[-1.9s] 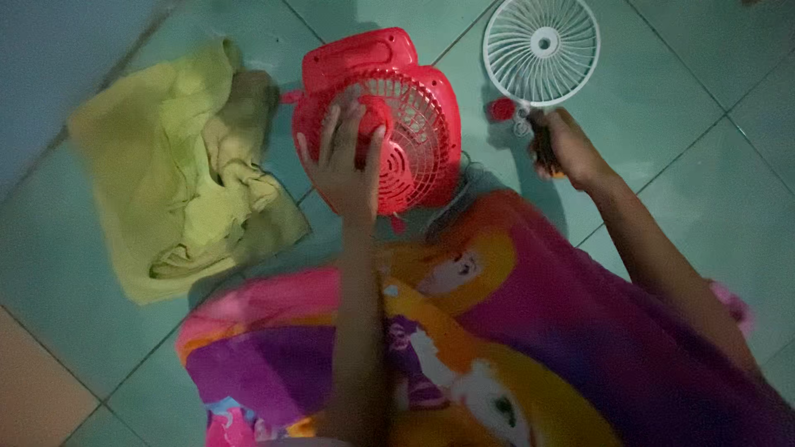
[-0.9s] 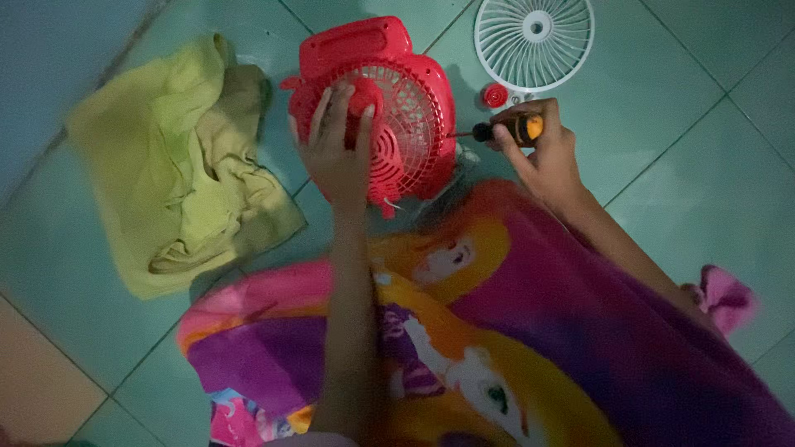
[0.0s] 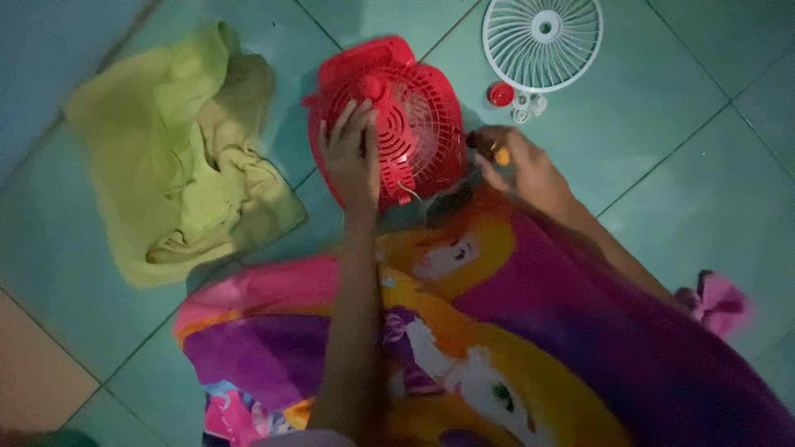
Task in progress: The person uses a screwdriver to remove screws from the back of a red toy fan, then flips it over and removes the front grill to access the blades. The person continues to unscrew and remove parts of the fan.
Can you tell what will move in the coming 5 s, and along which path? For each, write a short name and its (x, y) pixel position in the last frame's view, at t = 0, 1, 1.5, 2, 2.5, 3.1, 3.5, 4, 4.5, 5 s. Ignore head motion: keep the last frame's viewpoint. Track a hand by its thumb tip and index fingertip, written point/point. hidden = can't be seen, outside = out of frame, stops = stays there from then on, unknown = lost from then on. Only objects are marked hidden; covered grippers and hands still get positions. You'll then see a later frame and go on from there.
red toy fan: (386, 124) (382, 134) (381, 138) (379, 133) (380, 133) (375, 134) (373, 133) (383, 136) (386, 135) (379, 131)
black and orange screwdriver: (486, 145) (466, 99) (455, 117) (461, 101) (461, 110) (462, 114) (450, 96) (444, 97) (445, 98) (451, 89)
left hand: (372, 123)/(372, 112) (457, 123)/(435, 76) (467, 133)/(441, 126) (476, 122)/(464, 80) (458, 126)/(448, 106) (483, 112)/(444, 81) (458, 129)/(462, 92) (447, 124)/(452, 110) (465, 105)/(448, 103) (461, 122)/(467, 89)
right hand: (478, 163)/(489, 134) (460, 115)/(458, 102) (458, 94)/(487, 79) (457, 108)/(462, 95) (461, 134)/(444, 100) (456, 81)/(490, 94) (454, 111)/(451, 80) (447, 126)/(433, 86) (444, 87)/(474, 71) (453, 92)/(463, 79)

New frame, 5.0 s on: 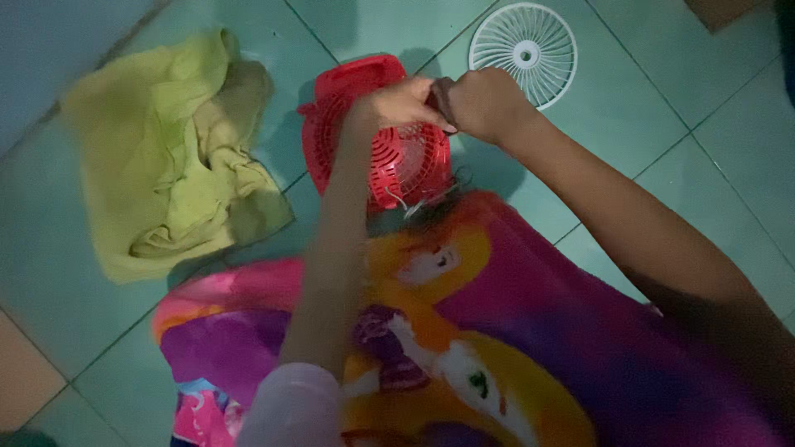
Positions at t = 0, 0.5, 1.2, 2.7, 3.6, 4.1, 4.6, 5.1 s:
left hand: (453, 132)/(459, 104) (458, 124)/(448, 106) (454, 121)/(455, 109) (450, 123)/(441, 108) (449, 120)/(440, 95) (455, 124)/(449, 111) (467, 115)/(440, 75) (456, 98)/(434, 80)
right hand: (447, 105)/(456, 94) (446, 92)/(456, 74) (448, 94)/(449, 66) (432, 82)/(430, 72) (432, 74)/(421, 62) (433, 78)/(423, 68) (436, 77)/(432, 60) (436, 83)/(436, 71)

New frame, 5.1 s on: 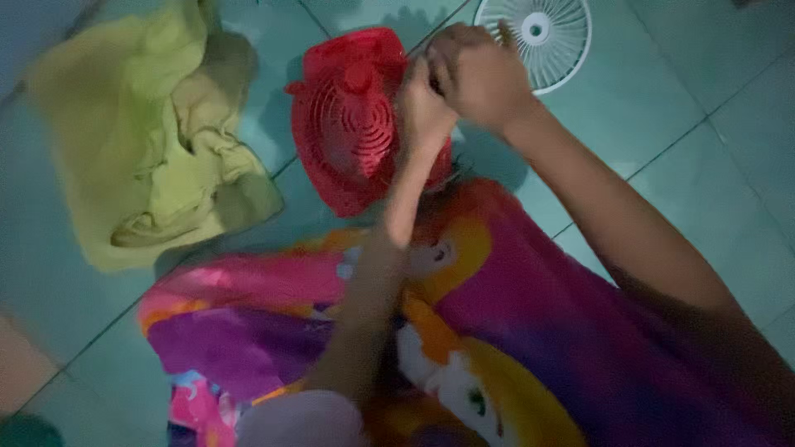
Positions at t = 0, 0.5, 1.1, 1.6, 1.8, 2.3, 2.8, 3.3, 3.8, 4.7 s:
black and orange screwdriver: (437, 84) (448, 104) (443, 107) (483, 123) (550, 123) (525, 150) (501, 149) (483, 148) (463, 140) (480, 156)
left hand: (460, 77)/(435, 56) (367, 88)/(341, 60) (368, 82)/(339, 69) (369, 83)/(343, 72) (368, 87)/(344, 76) (367, 110)/(342, 95) (367, 108)/(343, 94) (368, 108)/(342, 92) (368, 102)/(345, 88) (377, 106)/(352, 90)
right hand: (439, 62)/(439, 47) (438, 113)/(426, 81) (435, 125)/(438, 102) (481, 120)/(492, 101) (567, 124)/(567, 116) (554, 141)/(545, 140) (506, 150)/(520, 137) (477, 158)/(497, 138) (454, 156)/(463, 129) (473, 163)/(476, 146)

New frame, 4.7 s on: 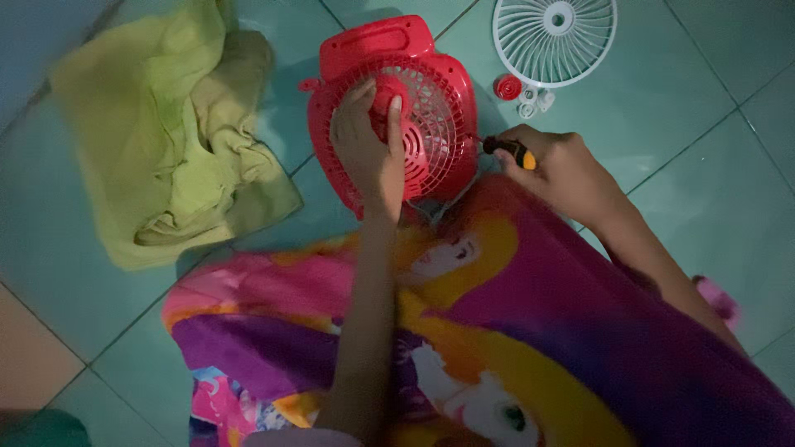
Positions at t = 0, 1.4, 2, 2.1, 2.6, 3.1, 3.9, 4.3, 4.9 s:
red toy fan: (393, 117) (388, 130) (385, 129) (385, 128) (390, 130) (385, 132) (383, 145) (389, 134) (384, 137)
black and orange screwdriver: (506, 150) (461, 115) (476, 122) (470, 115) (475, 107) (470, 119) (459, 118) (482, 129) (473, 116)
left hand: (397, 101)/(371, 85) (471, 137)/(456, 87) (484, 100)/(467, 103) (476, 101)/(465, 102) (491, 130)/(482, 101) (493, 114)/(456, 76) (469, 131)/(455, 111) (506, 135)/(470, 106) (487, 139)/(481, 112)
right hand: (498, 158)/(501, 140) (450, 127)/(455, 89) (479, 81)/(513, 105) (474, 80)/(503, 100) (477, 111)/(490, 83) (468, 87)/(504, 101) (459, 146)/(461, 109) (474, 92)/(506, 80) (477, 128)/(475, 100)

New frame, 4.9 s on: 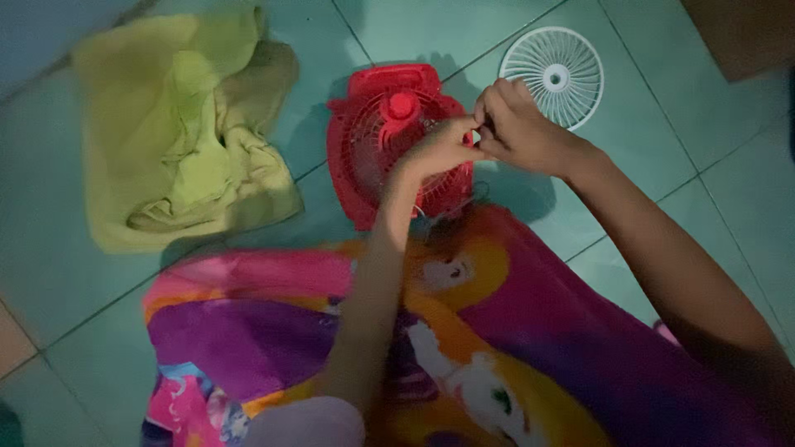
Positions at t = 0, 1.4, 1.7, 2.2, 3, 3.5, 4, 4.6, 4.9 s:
black and orange screwdriver: (481, 134) (509, 130) (500, 150) (500, 148) (567, 184) (560, 173) (555, 177) (559, 175) (569, 174)
left hand: (490, 156)/(486, 134) (504, 150)/(491, 124) (518, 154)/(494, 128) (389, 133)/(340, 119) (415, 106)/(397, 92) (410, 125)/(394, 110) (414, 128)/(399, 113) (396, 79)/(382, 81) (379, 83)/(345, 81)
right hand: (485, 142)/(485, 118) (513, 147)/(508, 127) (500, 126)/(532, 126) (495, 164)/(498, 127) (603, 175)/(595, 179) (590, 165)/(578, 171) (590, 164)/(571, 172) (593, 165)/(576, 169) (609, 162)/(601, 172)

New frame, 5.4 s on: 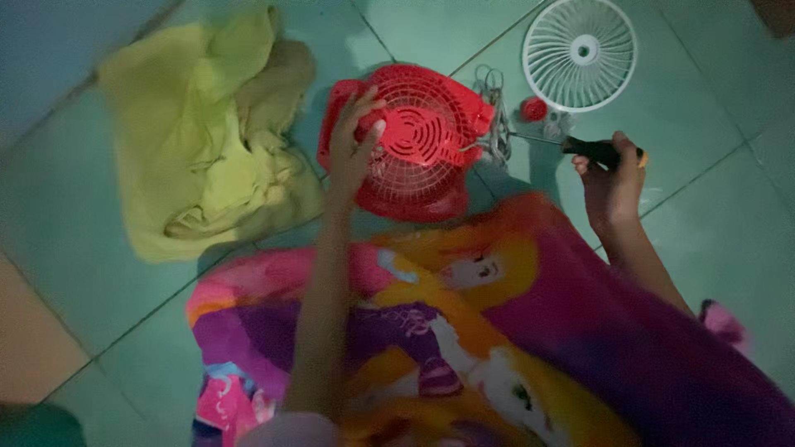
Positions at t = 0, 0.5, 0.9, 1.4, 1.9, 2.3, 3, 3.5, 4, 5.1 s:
red toy fan: (405, 140) (414, 103) (427, 117) (427, 122) (433, 139) (411, 137) (418, 133) (420, 134) (422, 139) (429, 131)
black and orange screwdriver: (584, 148) (584, 149) (567, 165) (558, 170) (565, 177) (577, 172) (574, 155) (565, 140) (527, 108) (506, 108)
left hand: (383, 125)/(382, 101) (399, 97)/(377, 91) (418, 134)/(388, 134) (385, 42)/(372, 59) (404, 63)/(389, 84) (343, 83)/(342, 109) (349, 83)/(348, 112) (351, 82)/(345, 113) (357, 86)/(357, 107) (488, 106)/(482, 56)
right hand: (620, 136)/(605, 146) (615, 143)/(592, 148) (578, 157)/(574, 157) (583, 153)/(570, 154) (588, 162)/(581, 168) (605, 160)/(598, 166) (591, 145)/(589, 148) (562, 132)/(570, 134) (510, 117)/(533, 111) (492, 86)/(497, 58)

